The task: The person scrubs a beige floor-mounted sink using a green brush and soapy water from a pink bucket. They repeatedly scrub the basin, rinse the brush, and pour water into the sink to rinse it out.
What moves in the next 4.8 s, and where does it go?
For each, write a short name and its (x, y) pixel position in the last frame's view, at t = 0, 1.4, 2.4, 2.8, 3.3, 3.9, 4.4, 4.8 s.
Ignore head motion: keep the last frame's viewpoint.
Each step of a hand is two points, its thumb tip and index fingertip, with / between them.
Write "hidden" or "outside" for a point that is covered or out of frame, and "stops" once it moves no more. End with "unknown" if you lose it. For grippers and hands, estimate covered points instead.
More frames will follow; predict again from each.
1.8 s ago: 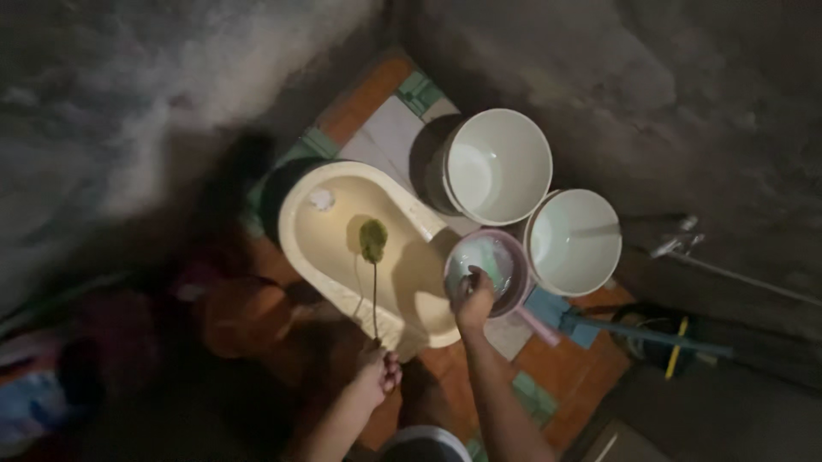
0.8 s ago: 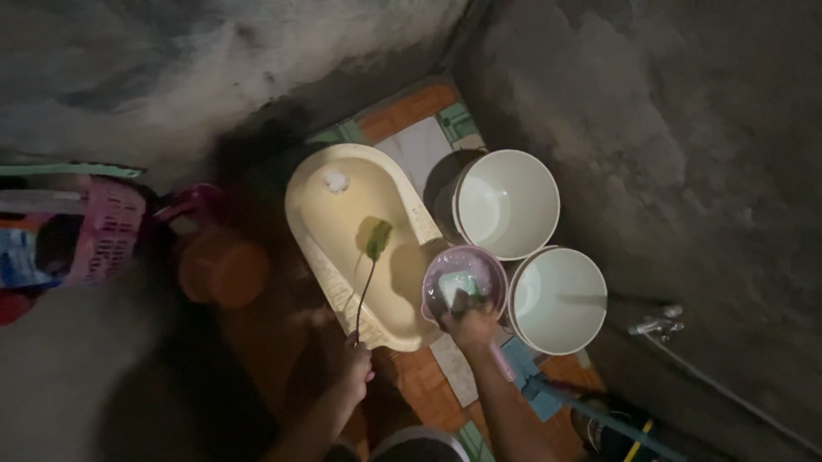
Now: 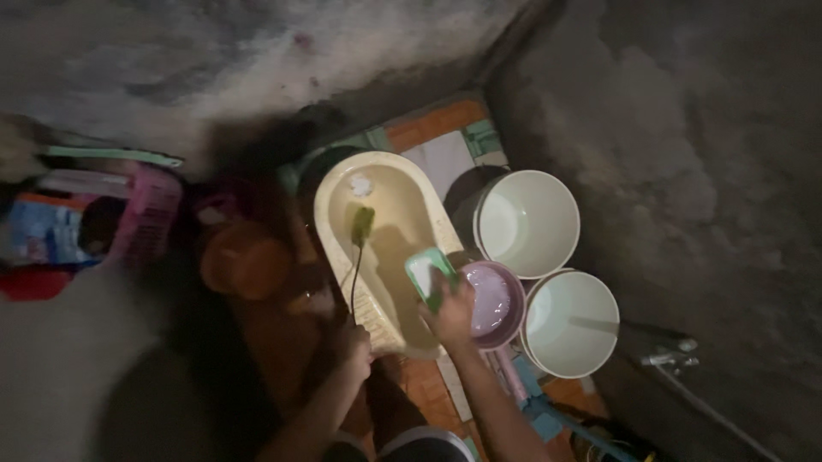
green long-handled scrub brush: (357, 263) (378, 295) (345, 260) (350, 259) (347, 228) (360, 216) (379, 222) (381, 222)
green and white rectangular sponge: (430, 276) (474, 288) stops
left hand: (364, 329)/(366, 317) (379, 345)/(384, 352) (358, 339)/(361, 345) (356, 328)/(368, 346) (340, 294)/(347, 306) (347, 279)/(347, 292) (356, 290)/(357, 306) (357, 271)/(358, 285)
right hand: (418, 302)/(436, 265) (390, 315)/(397, 309) (350, 291)/(347, 285) (356, 285)/(354, 282) (347, 261)/(345, 260) (353, 245)/(353, 245) (366, 254)/(368, 244) (374, 250)/(376, 245)

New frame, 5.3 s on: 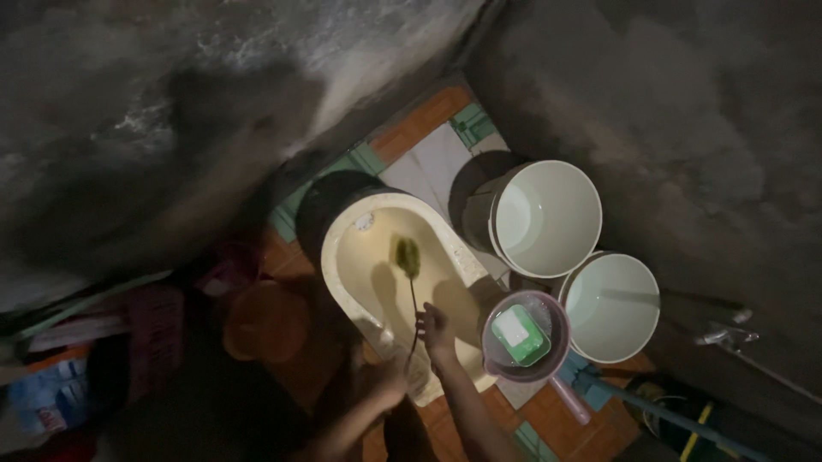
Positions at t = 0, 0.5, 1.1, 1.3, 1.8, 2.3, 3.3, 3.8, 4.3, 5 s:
green long-handled scrub brush: (414, 294) (425, 322) (419, 294) (422, 280) (435, 286) (430, 278) (440, 334) (439, 348) (406, 292) (414, 308)
left hand: (404, 359)/(399, 361) (401, 387)/(399, 394) (415, 373)/(421, 371) (425, 362)/(429, 359) (436, 373)/(436, 366) (437, 348)/(439, 358) (425, 403)/(428, 404) (428, 414)/(424, 419) (394, 350)/(393, 354) (393, 365)/(390, 370)
right hand: (425, 313)/(423, 305) (426, 337)/(429, 324) (460, 327)/(455, 323) (479, 324)/(475, 327) (501, 295)/(489, 299) (472, 299)/(465, 302) (458, 337)/(453, 326) (450, 339)/(446, 332) (432, 328)/(430, 318) (420, 327)/(419, 315)

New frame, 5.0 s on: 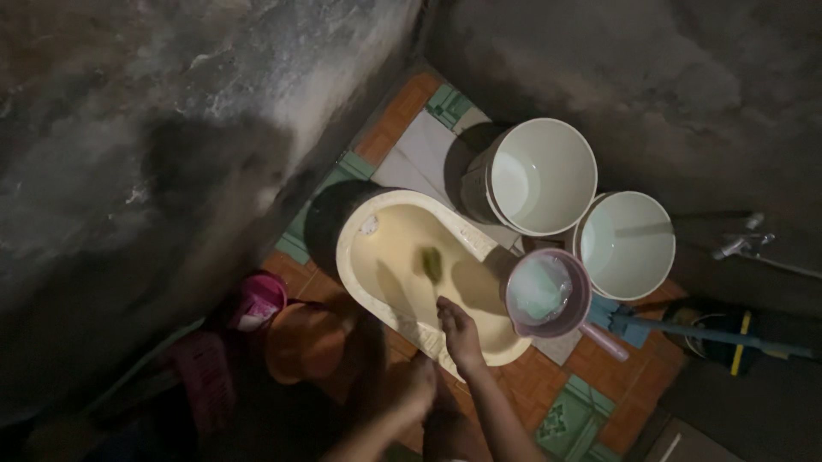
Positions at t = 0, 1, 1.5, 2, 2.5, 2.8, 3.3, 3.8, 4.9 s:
green long-handled scrub brush: (434, 295) (384, 287) (368, 275) (364, 253) (369, 260) (388, 259) (434, 297) (458, 304) (419, 252)
left hand: (428, 354)/(426, 359) (375, 325)/(377, 332) (372, 334)/(373, 337) (368, 288)/(366, 294) (360, 327)/(356, 336) (367, 342)/(363, 348) (426, 360)/(425, 360) (465, 369)/(464, 363) (442, 311)/(447, 329)
right hand: (444, 312)/(440, 300) (437, 314)/(430, 302) (434, 306)/(428, 294) (438, 301)/(433, 290) (436, 293)/(431, 282) (435, 297)/(429, 286) (514, 304)/(510, 301) (526, 291)/(518, 300) (479, 300)/(471, 294)

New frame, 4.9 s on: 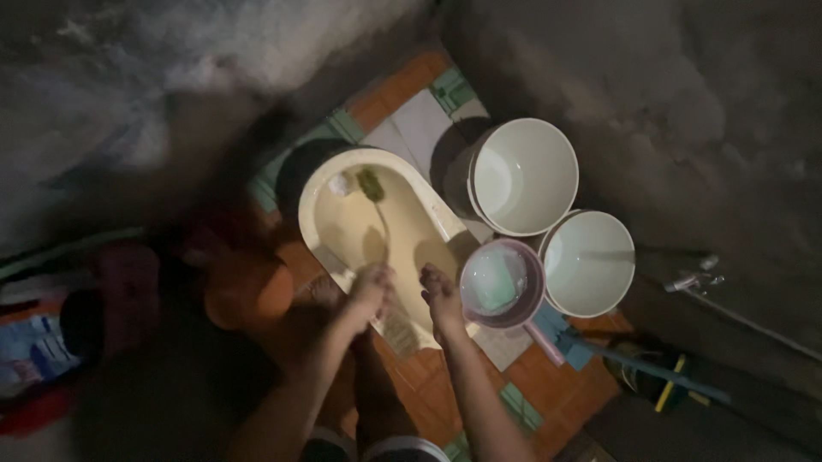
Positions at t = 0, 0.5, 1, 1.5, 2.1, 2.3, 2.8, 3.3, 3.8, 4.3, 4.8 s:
green long-handled scrub brush: (381, 216) (401, 247) (402, 268) (378, 243) (364, 251) (340, 218) (323, 232) (333, 254) (357, 272) (346, 261) (317, 221)
left hand: (392, 280)/(394, 300) (394, 341)/(397, 343) (387, 340)/(390, 348) (377, 303)/(376, 311) (346, 286)/(336, 287) (339, 271)/(337, 270) (299, 283)/(296, 283) (311, 290)/(306, 289) (313, 291)/(307, 290) (289, 294)/(282, 295) (310, 264)/(301, 267)
right hand: (433, 277)/(428, 271) (429, 284)/(426, 274) (420, 289)/(417, 277) (413, 290)/(411, 279) (389, 284)/(387, 276) (392, 298)/(390, 290) (372, 299)/(373, 283) (371, 300)/(372, 285) (372, 301)/(374, 285) (370, 302)/(371, 287) (389, 288)/(389, 274)

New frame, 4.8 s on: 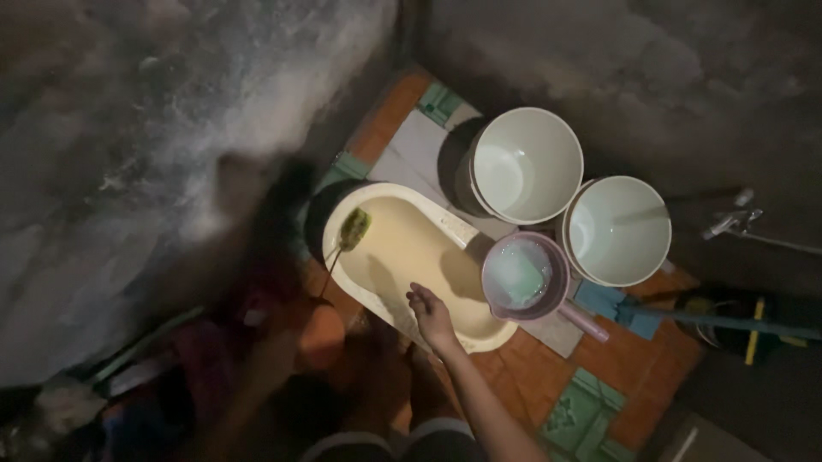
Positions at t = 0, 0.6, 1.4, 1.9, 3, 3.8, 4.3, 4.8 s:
green long-handled scrub brush: (338, 254) (370, 220) (395, 229) (399, 231) (380, 252) (383, 254) (386, 243) (389, 224)
left hand: (340, 295)/(334, 299) (392, 274)/(385, 280) (399, 267)/(407, 265) (413, 269)/(422, 263) (391, 310)/(391, 315) (381, 333)/(385, 328) (380, 314)/(381, 320) (392, 258)/(393, 262)
right hand: (415, 299)/(413, 286) (509, 271)/(506, 269) (483, 221)/(472, 226) (465, 238)/(457, 239) (469, 266)/(462, 263) (461, 273)/(453, 270) (464, 270)/(456, 268) (491, 275)/(484, 271)

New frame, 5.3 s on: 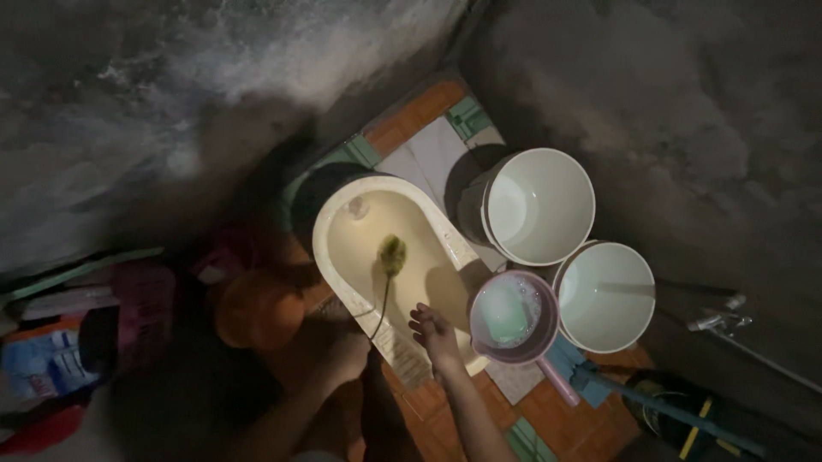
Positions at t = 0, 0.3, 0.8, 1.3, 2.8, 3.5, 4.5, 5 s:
green long-handled scrub brush: (387, 287) (367, 219) (344, 220) (334, 209) (403, 287) (390, 268) (408, 311) (334, 206)
left hand: (368, 339)/(368, 342) (374, 257)/(373, 259) (348, 251)/(349, 256) (338, 238)/(337, 246) (385, 375)/(387, 374) (396, 354)/(400, 352) (398, 404)/(399, 400) (349, 242)/(347, 241)
right hand: (425, 313)/(419, 306) (423, 304)/(418, 297) (412, 307)/(410, 299) (404, 307)/(403, 297) (490, 284)/(480, 297) (486, 307)/(477, 309) (438, 280)/(431, 276) (419, 300)/(415, 297)

